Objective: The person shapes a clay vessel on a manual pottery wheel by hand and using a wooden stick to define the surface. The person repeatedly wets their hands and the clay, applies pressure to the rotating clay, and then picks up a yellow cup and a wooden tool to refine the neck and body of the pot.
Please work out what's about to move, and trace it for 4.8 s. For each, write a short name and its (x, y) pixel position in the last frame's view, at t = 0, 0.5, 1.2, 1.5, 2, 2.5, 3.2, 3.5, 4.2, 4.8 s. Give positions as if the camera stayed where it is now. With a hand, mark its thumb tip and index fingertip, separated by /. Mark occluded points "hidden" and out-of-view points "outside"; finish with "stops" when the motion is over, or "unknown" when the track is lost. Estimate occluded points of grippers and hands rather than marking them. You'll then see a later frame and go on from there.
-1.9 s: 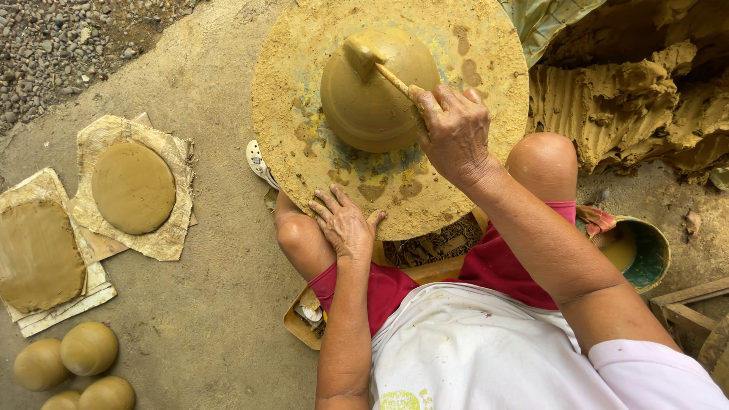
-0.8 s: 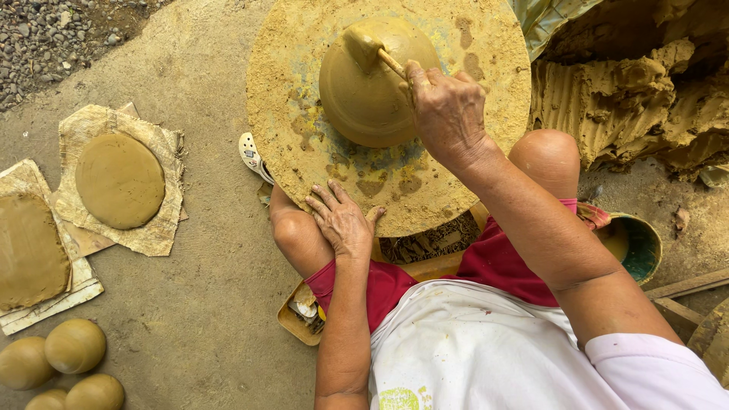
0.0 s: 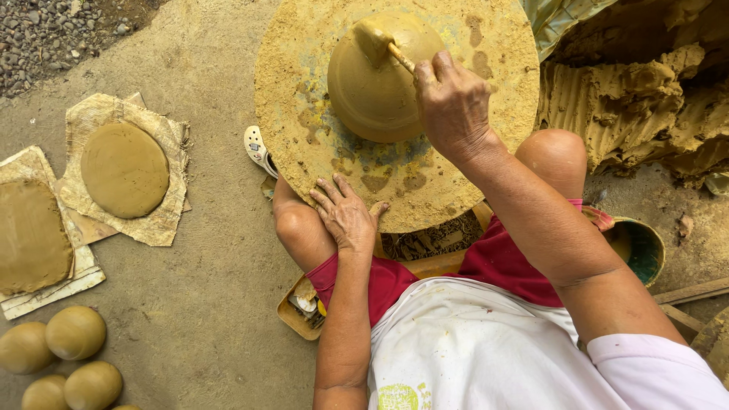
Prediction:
wooden stick: (418, 74) (417, 70) (412, 91) (411, 89) (409, 88) (409, 82) (406, 86) (409, 87) (457, 171) (416, 180)
round pottery wheel: (396, 89) (396, 88) (396, 89) (396, 90) (395, 91) (397, 91) (394, 93) (395, 94) (398, 95) (407, 101)
domed clay vessel: (387, 79) (387, 79) (387, 79) (387, 79) (387, 79) (387, 79) (387, 79) (387, 79) (392, 80) (400, 87)
left hand: (388, 204)/(331, 174) (388, 203)/(331, 174) (388, 203)/(330, 174) (388, 204)/(331, 175) (388, 205)/(331, 175) (389, 205)/(332, 175) (388, 206)/(331, 176) (389, 207)/(331, 177) (365, 195)/(319, 164) (412, 216)/(367, 182)
right hand: (422, 67)/(427, 66) (423, 69)/(431, 67) (418, 104)/(424, 95) (417, 105)/(423, 92) (413, 100)/(417, 90) (405, 90)/(418, 82) (416, 94)/(424, 82) (431, 90)/(431, 100) (479, 176)/(483, 163) (424, 160)/(417, 129)

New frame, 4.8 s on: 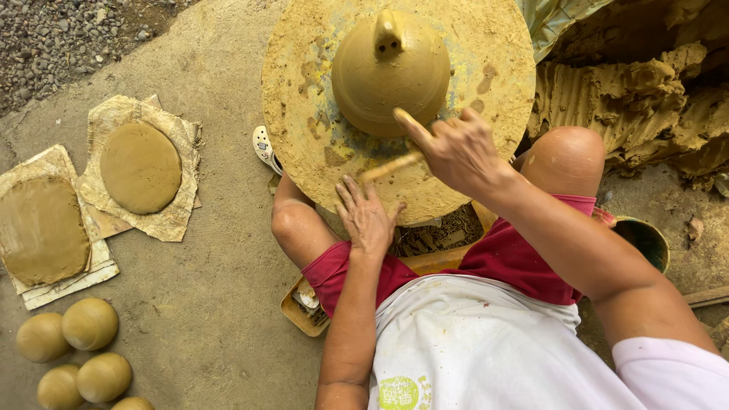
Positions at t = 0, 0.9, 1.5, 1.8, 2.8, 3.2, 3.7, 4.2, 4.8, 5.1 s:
wooden stick: (404, 162) (406, 125) (409, 127) (410, 127) (462, 74) (464, 84) (470, 152) (248, 296) (339, 316) (337, 301)
round pottery wheel: (398, 89) (394, 86) (393, 87) (394, 88) (396, 88) (400, 91) (399, 92) (398, 110) (412, 131) (412, 131)
domed clay vessel: (391, 74) (392, 77) (390, 79) (391, 79) (395, 81) (399, 81) (411, 112) stops
left hand: (404, 204)/(361, 170) (383, 196)/(350, 162) (392, 210)/(357, 163) (392, 193)/(350, 156) (383, 206)/(341, 146) (384, 208)/(343, 147) (356, 171)/(345, 172) (268, 290)/(277, 271) (343, 323)/(341, 315) (343, 306)/(334, 301)
right hand: (412, 143)/(406, 112) (423, 105)/(404, 71) (430, 111)/(421, 74) (424, 118)/(426, 79) (448, 87)/(458, 53) (449, 97)/(462, 64) (462, 162)/(453, 161) (419, 251)/(396, 200) (495, 199)/(490, 168) (498, 193)/(502, 172)

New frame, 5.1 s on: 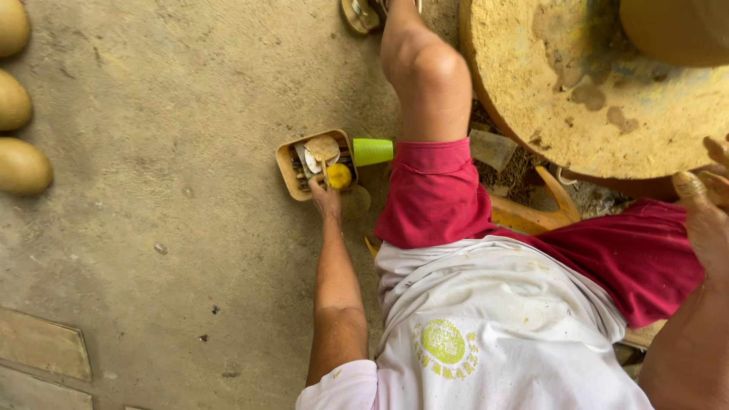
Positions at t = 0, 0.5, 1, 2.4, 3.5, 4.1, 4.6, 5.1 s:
wooden stick: (325, 177) (360, 73) (357, 23) (384, 7) stops
small metal blade: hidden hidden hidden (333, 46) (654, 213) (683, 165) (692, 163) outside
yellow-green plastic cup: (372, 151) (372, 151) (372, 151) (372, 151) (372, 151) (372, 151) (390, 176) (296, 185)
left hand: (331, 185)/(321, 174) (371, 103)/(367, 88) (359, 62)/(360, 56) (326, 60)/(327, 57) (549, 183)/(560, 159) (329, 87)/(323, 77) (378, 188)/(376, 162) (330, 193)/(273, 189)
right hand: (681, 173)/(706, 154) (691, 185)/(706, 171) (681, 207)/(691, 193) (701, 211)/(705, 200) (636, 217)/(624, 198) (679, 188)/(683, 170) (696, 191)/(711, 157) (642, 212)/(662, 176)

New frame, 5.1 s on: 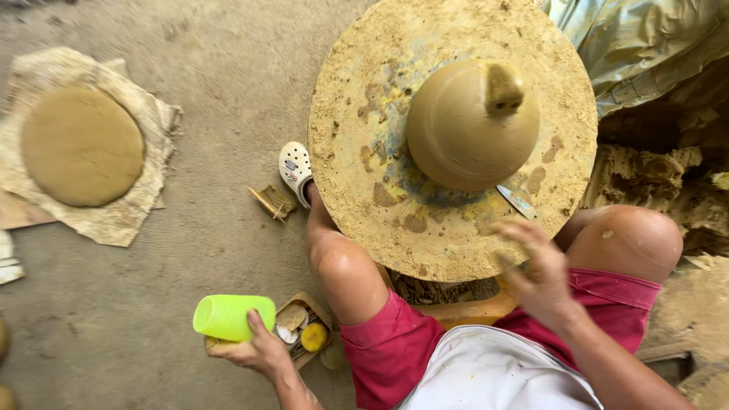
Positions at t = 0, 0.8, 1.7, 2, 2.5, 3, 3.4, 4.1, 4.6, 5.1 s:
round pottery wheel: (452, 137) (488, 103) (582, 109) (510, 101) (510, 103) (502, 116) (501, 119) (470, 111) (466, 105) (462, 100)
domed clay vessel: (473, 124) (489, 91) (587, 96) (514, 90) (517, 92) (509, 102) (517, 111) (493, 95) (482, 91) (482, 91)
yellow-green plastic cup: (235, 318) outside outside outside outside outside (701, 265) (544, 237) (456, 199) (444, 180)
left hand: (271, 306)/(234, 313) (476, 281)/(448, 226) (556, 328)/(523, 237) (475, 294)/(492, 244) (482, 307)/(515, 253) (537, 288)/(554, 261) (400, 210)/(379, 183) (411, 192)/(386, 172) (470, 212)/(463, 192) (485, 218)/(476, 192)
right hand: (494, 255)/(490, 229) (685, 287)/outside (598, 333)/(674, 256) (712, 278)/outside outside outside (571, 278)/(677, 204) (504, 241)/(585, 207) (465, 217)/(497, 218) (464, 202)/(477, 195)

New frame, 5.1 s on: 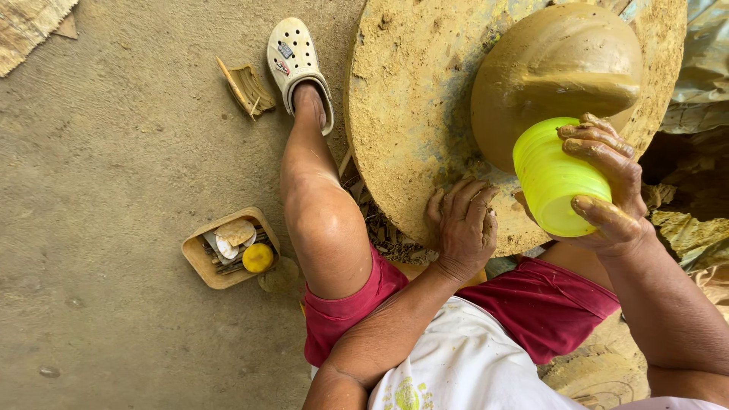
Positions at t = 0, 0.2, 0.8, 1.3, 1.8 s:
round pottery wheel: (515, 91) (516, 88) (516, 86) (517, 91) (546, 79)
yellow-green plastic cup: (562, 177) (562, 176) (563, 165) (564, 171) (539, 240)
left hand: (488, 213)/(491, 187) (489, 212)/(492, 186) (492, 212)/(494, 185) (498, 212)/(499, 186) (542, 268)/(499, 195)
right hand: (513, 198)/(575, 199) (515, 196)/(574, 195) (516, 187)/(575, 179) (519, 189)/(582, 185) (518, 280)/(625, 196)

